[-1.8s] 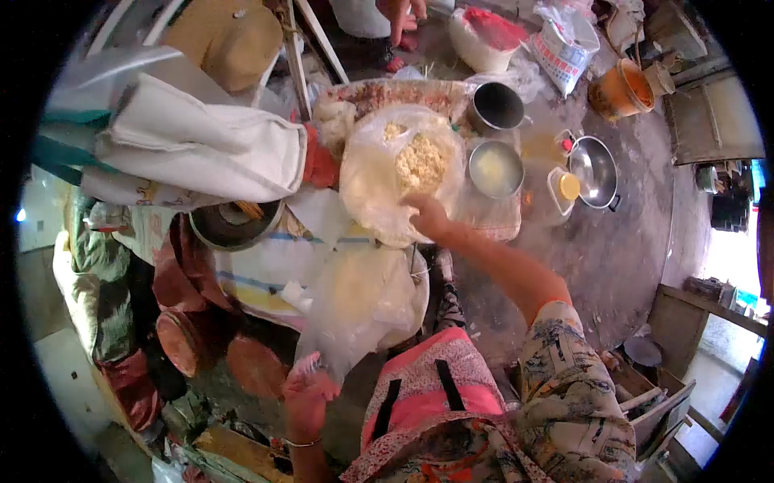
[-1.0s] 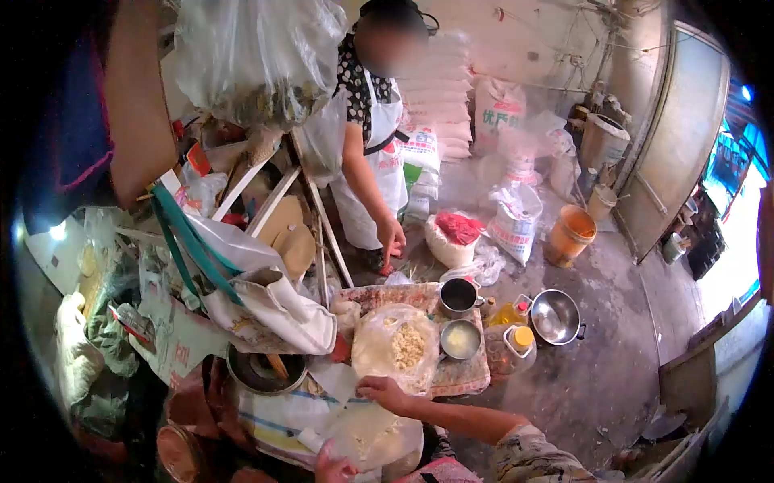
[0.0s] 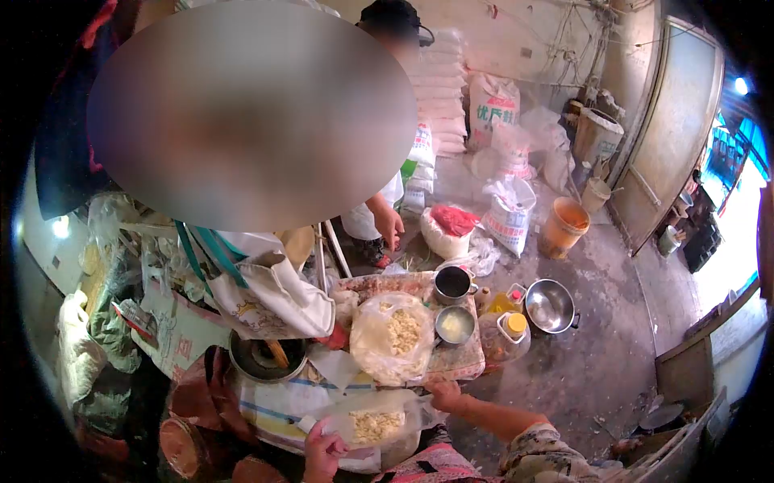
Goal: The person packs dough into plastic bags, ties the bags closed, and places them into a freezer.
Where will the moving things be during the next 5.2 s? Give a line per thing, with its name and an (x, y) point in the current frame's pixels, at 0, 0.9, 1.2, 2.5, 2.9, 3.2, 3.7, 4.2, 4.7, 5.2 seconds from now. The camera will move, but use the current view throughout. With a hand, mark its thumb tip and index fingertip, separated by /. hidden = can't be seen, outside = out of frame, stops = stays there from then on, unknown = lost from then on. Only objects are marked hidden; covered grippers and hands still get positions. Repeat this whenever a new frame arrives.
clear plastic bag with smaller portion of dough pieces: (376, 424) (372, 416) (369, 417) (366, 389) (376, 381) (374, 382) (364, 385) (369, 375) (358, 356) (360, 394)
left hand: (334, 434)/(331, 419) (329, 435)/(323, 414) (325, 431)/(322, 418) (327, 402)/(328, 396) (355, 387)/(355, 382) (348, 383)/(347, 376) (323, 371)/(323, 361) (333, 387)/(326, 378) (361, 386)/(353, 372) (402, 398)/(398, 394)
right hand: (436, 401)/(427, 388) (445, 394)/(434, 383) (434, 390)/(429, 378) (436, 367)/(437, 364) (396, 389)/(398, 365) (404, 384)/(403, 373) (397, 381)/(397, 371) (416, 351)/(413, 346) (391, 347)/(384, 330) (399, 321)/(397, 315)

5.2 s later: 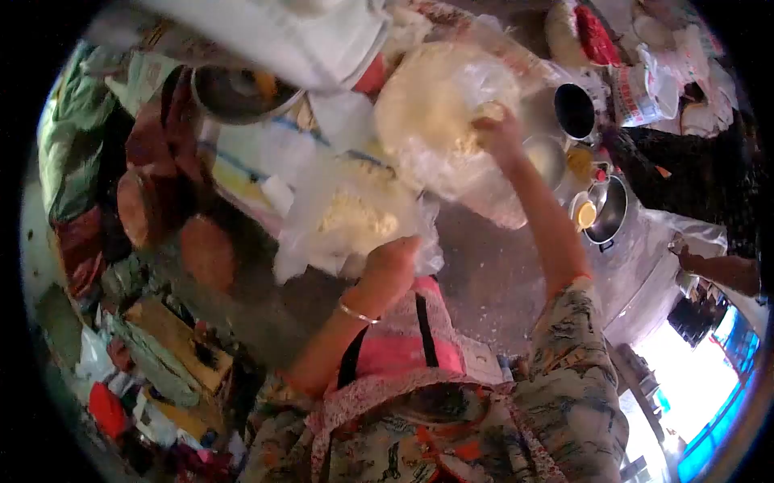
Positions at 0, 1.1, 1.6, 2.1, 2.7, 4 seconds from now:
clear plastic bag with smaller portion of dough pieces: (357, 217) (320, 265) (348, 269) (391, 229) (369, 216) outside
clear plastic bag with large dough sheets and pieces: (445, 118) (445, 118) (445, 118) (447, 112) (447, 113) (475, 331)
left hand: (418, 260)/(417, 249) (408, 332)/(405, 326) (342, 253)/(342, 251) (363, 209)/(360, 204) (315, 239)/(308, 239) (327, 286)/(301, 297)
right hand: (487, 118)/(487, 105) (332, 220)/(332, 192) (457, 196)/(472, 155) (474, 186)/(476, 162) (454, 175)/(457, 166) (535, 405)/(519, 410)

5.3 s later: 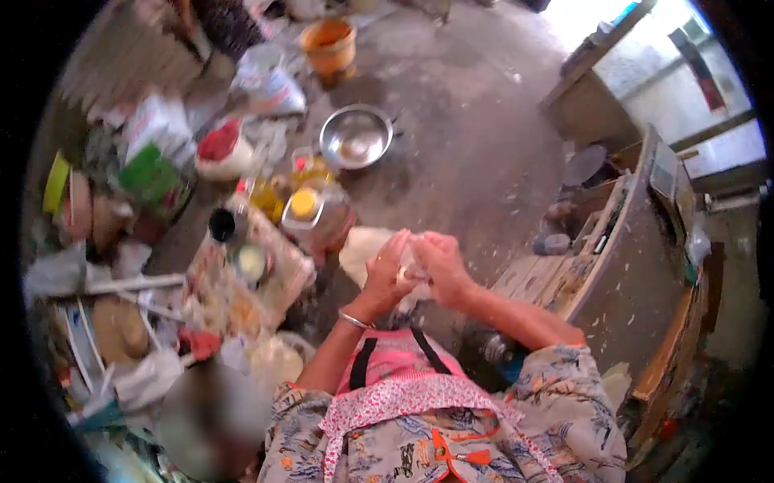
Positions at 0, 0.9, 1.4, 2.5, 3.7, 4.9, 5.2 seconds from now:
clear plastic bag with large dough sheets and pieces: (377, 260) (537, 15) (547, 2) outside outside stops
left hand: (420, 282)/(406, 237) (526, 37)/(533, 24) (550, 10)/(549, 5) outside outside outside outside
right hand: (412, 247)/(411, 252) (555, 18)/(553, 21) outside outside (586, 3)/(586, 3) outside outside

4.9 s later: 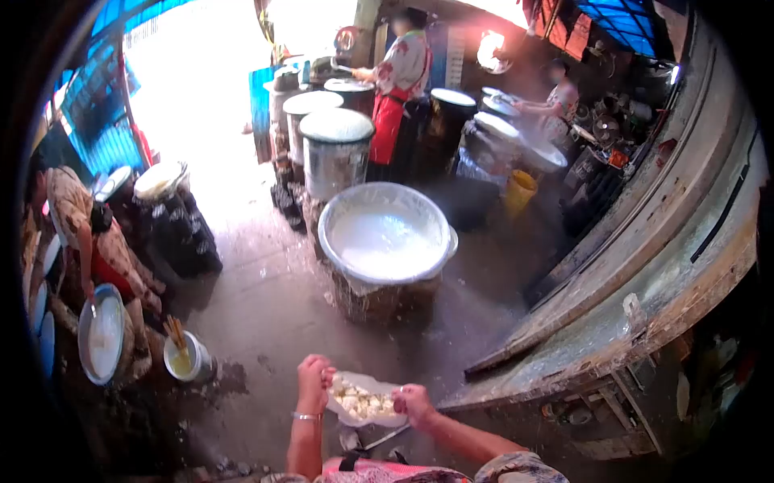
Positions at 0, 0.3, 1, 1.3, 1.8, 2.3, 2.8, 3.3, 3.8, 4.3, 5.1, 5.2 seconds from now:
clear plastic bag with large dough sheets and pieces: (365, 402) (394, 414) (430, 414) (456, 419) (494, 456) outside outside hidden hidden hidden hidden hidden
left hand: (325, 368)/(327, 366) (385, 387)/(387, 385) (413, 408)/(415, 404) (448, 438)/(452, 433) (477, 482)/(485, 479) outside (582, 464)/(577, 463) outside unknown
right hand: (393, 397)/(394, 399) (414, 409)/(415, 409) (440, 414)/(442, 416) (447, 413)/(441, 419) (479, 452)/(477, 452) outside outside unknown

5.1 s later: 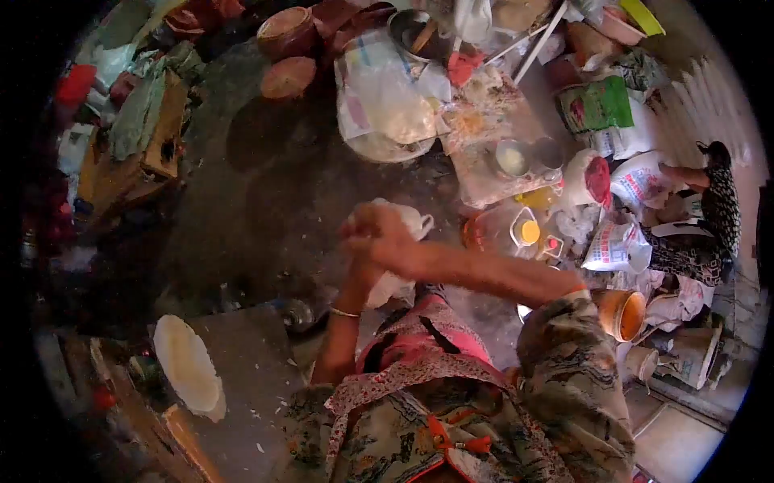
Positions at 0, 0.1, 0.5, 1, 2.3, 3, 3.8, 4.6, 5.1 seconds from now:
clear plastic bag with smaller portion of dough pieces: (397, 105) (397, 105) (397, 105) (397, 105) (395, 88) (454, 71) (479, 85) (483, 102) (483, 102)
clear plastic bag with large dough sheets and pieces: (393, 248) (374, 219) (369, 145) (339, 92) (330, 37) (350, 27) (386, 18) (346, 27) (329, 47)
small white roll of paper: hidden hidden hidden (369, 77) (369, 77) (369, 77) (369, 77) (369, 77) (418, 135)
left hand: (389, 249)/(392, 254) (358, 229)/(368, 234) (315, 168)/(330, 168) (282, 116)/(294, 111) (280, 30)/(290, 33) (323, 17)/(327, 21) (400, 15)/(397, 22) (323, 22)/(322, 24) (293, 36)/(295, 35)
right hand: (349, 246)/(354, 234) (328, 260)/(333, 247) (322, 173)/(325, 159) (323, 109)/(320, 106) (362, 72)/(362, 63) (472, 21)/(470, 22) (478, 51)/(482, 43) (365, 77)/(375, 74) (406, 125)/(415, 132)

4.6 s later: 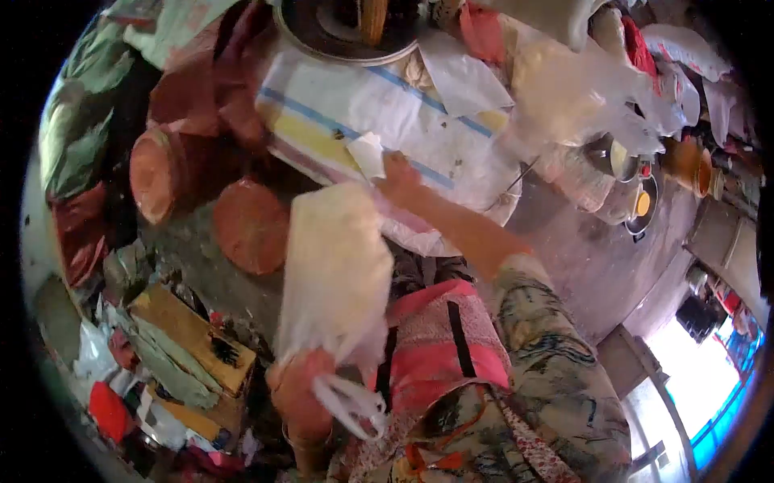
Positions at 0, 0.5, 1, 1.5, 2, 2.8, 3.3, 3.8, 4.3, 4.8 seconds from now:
clear plastic bag with large dough sheets and pieces: (336, 266) (297, 235) (357, 165) (432, 172) (527, 177) (527, 194) (489, 199) (487, 236) (522, 284) (569, 313)
small white roll of paper: (368, 156) (504, 185) (401, 176) (474, 82) (438, 68) stops
left hand: (326, 366)/(325, 360) (266, 341)/(256, 326) (311, 273)/(303, 261) (408, 252)/(407, 236) (509, 219)/(503, 234) (515, 216)/(512, 222) (458, 195)/(461, 205) (468, 194)/(466, 207) (541, 201)/(530, 215) (583, 256)/(575, 260)
right hand: (378, 179)/(384, 157) (490, 194)/(505, 192) (403, 188)/(418, 182) (483, 91)/(499, 89) (521, 236)/(520, 227) (468, 275)/(481, 227) (432, 248)/(438, 237) (499, 282)/(488, 274) (476, 345)/(451, 349) (500, 366)/(470, 361)

